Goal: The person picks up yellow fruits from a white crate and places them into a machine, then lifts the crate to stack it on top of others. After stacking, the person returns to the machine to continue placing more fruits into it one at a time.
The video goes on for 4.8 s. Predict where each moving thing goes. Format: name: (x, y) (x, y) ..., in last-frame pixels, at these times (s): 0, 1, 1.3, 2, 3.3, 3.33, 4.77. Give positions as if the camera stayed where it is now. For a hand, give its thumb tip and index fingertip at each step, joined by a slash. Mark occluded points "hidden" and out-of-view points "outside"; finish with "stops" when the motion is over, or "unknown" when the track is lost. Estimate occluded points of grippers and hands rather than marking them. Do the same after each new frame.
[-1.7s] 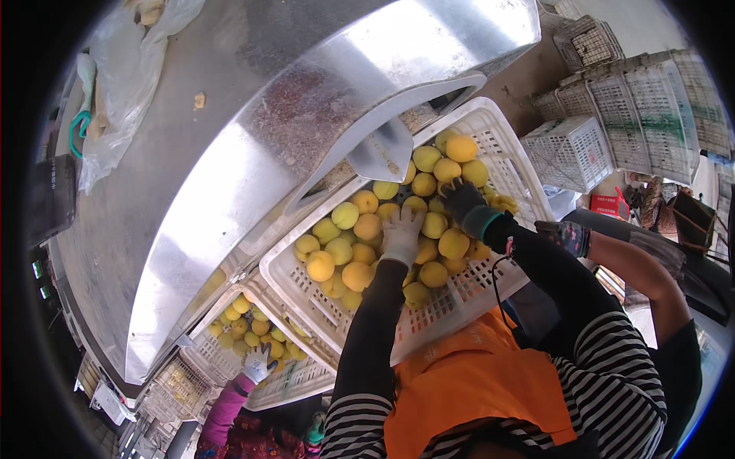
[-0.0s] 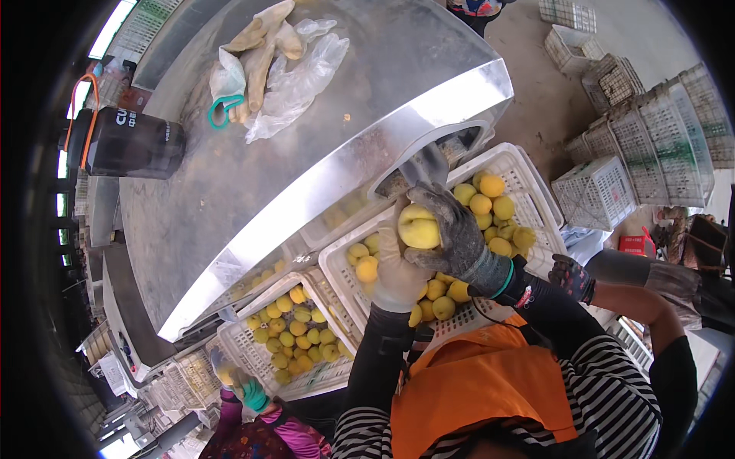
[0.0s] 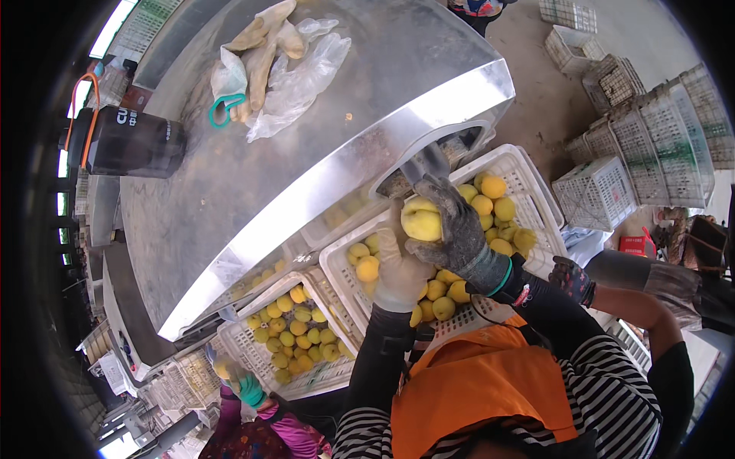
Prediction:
yellow peach: hidden (475, 244) (464, 248) (416, 240) hidden hidden hidden
golden peach: hidden hidden hidden hidden (444, 240) (448, 241) (425, 256)
left hand: (378, 223)/(403, 197) (470, 258)/(468, 240) (468, 254)/(465, 241) (405, 239)/(417, 217) (450, 258)/(443, 229) (450, 259)/(442, 231) (405, 227)/(410, 212)
right hand: (407, 244)/(417, 183) (484, 199)/(488, 175) (484, 197)/(488, 179) (427, 223)/(453, 171) (455, 196)/(453, 184) (460, 210)/(456, 200) (415, 203)/(435, 154)

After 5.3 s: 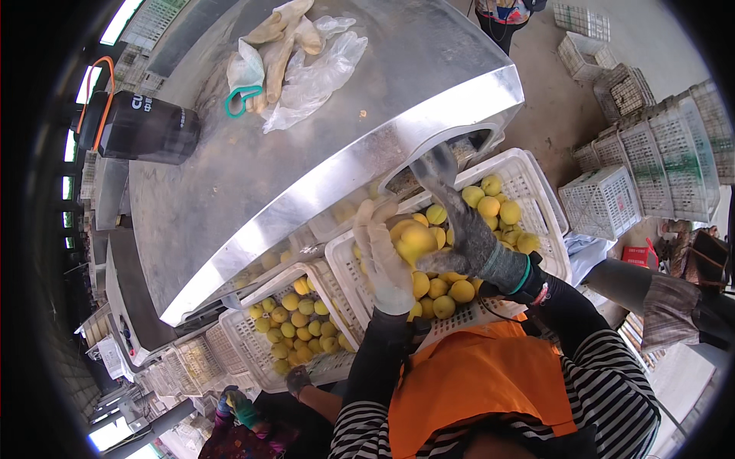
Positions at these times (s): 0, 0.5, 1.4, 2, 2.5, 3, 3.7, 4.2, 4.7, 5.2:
golden peach: (416, 243) (431, 173) hidden hidden hidden hidden hidden hidden hidden hidden
blemished orange peach: hidden hidden hidden (489, 248) (447, 198) hidden hidden hidden hidden hidden
yellow peach: hidden hidden (445, 255) (455, 247) (416, 246) (409, 221) hidden hidden hidden hidden
golden peach: hidden hidden hidden hidden hidden hidden hidden (464, 238) (459, 237) (444, 204)
yellow peach: hidden hidden hidden hidden hidden hidden (416, 240) (429, 247) (413, 230) (401, 223)
left hand: (380, 227)/(379, 203) (396, 219)/(405, 200) (458, 269)/(447, 250) (443, 250)/(460, 226) (391, 253)/(415, 227) (394, 216)/(411, 204) (416, 258)/(403, 236) (428, 247)/(423, 230) (410, 235)/(411, 203) (394, 230)/(386, 201)
right hand: (415, 241)/(426, 175) (416, 190)/(444, 145) (518, 202)/(528, 183) (480, 273)/(479, 215) (433, 213)/(456, 162) (405, 211)/(426, 151) (423, 191)/(427, 164) (460, 255)/(463, 217) (450, 262)/(458, 199) (428, 225)/(453, 172)

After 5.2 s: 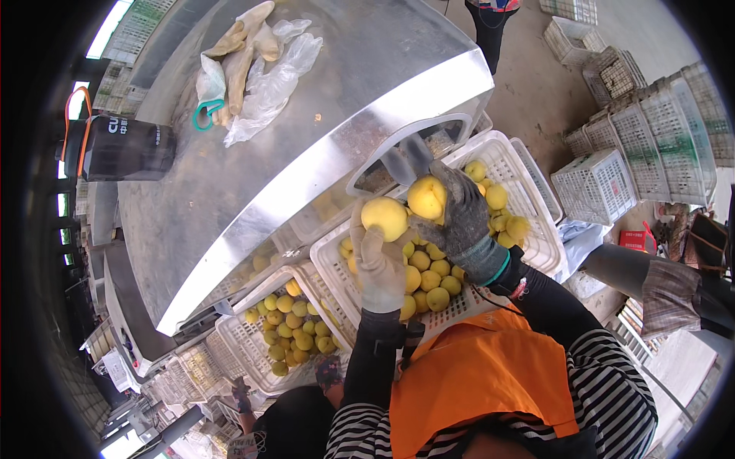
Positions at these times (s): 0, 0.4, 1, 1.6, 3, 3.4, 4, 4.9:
yellow-green peach: hidden (443, 223) (443, 223) (453, 213) (443, 248) (439, 271) (408, 160) hidden
large golden peach: hidden (419, 230) (419, 230) (432, 224) (394, 302) (388, 300) (398, 259) (404, 142)
left hand: (375, 226)/(369, 197) (377, 229)/(374, 188) (421, 229)/(400, 213) (440, 228)/(422, 216) (375, 280)/(390, 250) (363, 275)/(387, 249) (370, 258)/(386, 233) (388, 234)/(381, 218)
right hand: (412, 219)/(435, 164) (385, 167)/(397, 146) (388, 155)/(405, 132) (450, 224)/(451, 199) (437, 254)/(430, 211) (424, 283)/(431, 224) (393, 173)/(417, 128) (389, 154)/(418, 111)

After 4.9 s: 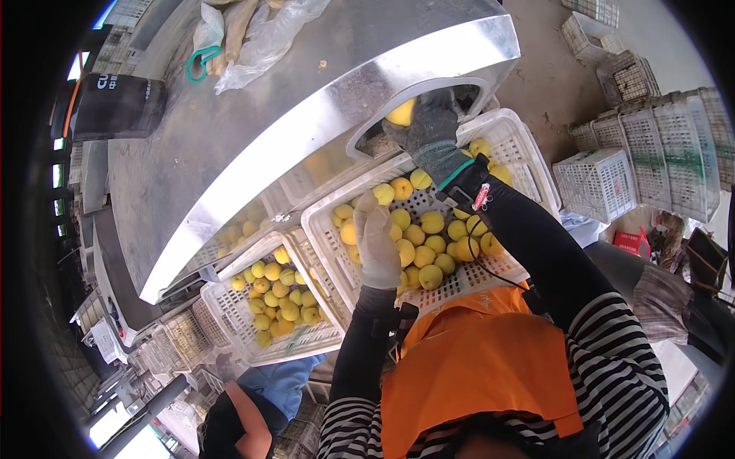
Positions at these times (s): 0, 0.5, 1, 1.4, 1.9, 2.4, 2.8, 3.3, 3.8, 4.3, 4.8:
pale yellow peach: hidden hidden (449, 178) (433, 218) (435, 189) hidden hidden hidden hidden hidden hidden
orange peach: (401, 188) (401, 188) (401, 186) (374, 190) (369, 192) (382, 185) (414, 122) hidden hidden hidden hidden
greenish peach: (420, 178) (420, 178) (425, 194) (397, 228) (385, 239) (391, 239) (402, 227) (391, 203) (401, 122) hidden hidden
left hand: (378, 208)/(371, 190) (415, 190)/(417, 188) (393, 185)/(409, 176) (355, 197)/(381, 181) (340, 200)/(380, 183) (382, 218)/(381, 162) (389, 196)/(379, 160) (359, 184)/(396, 174) (358, 198)/(385, 193) (425, 224)/(420, 208) (408, 213)/(404, 192)
right hand: (383, 125)/(417, 82) (429, 192)/(435, 178) (448, 187)/(449, 168) (427, 240)/(430, 184) (412, 216)/(429, 157) (387, 177)/(415, 109) (395, 129)/(427, 84) (392, 232)/(398, 145) (390, 125)/(401, 94) (442, 187)/(451, 171) (436, 205)/(445, 158)

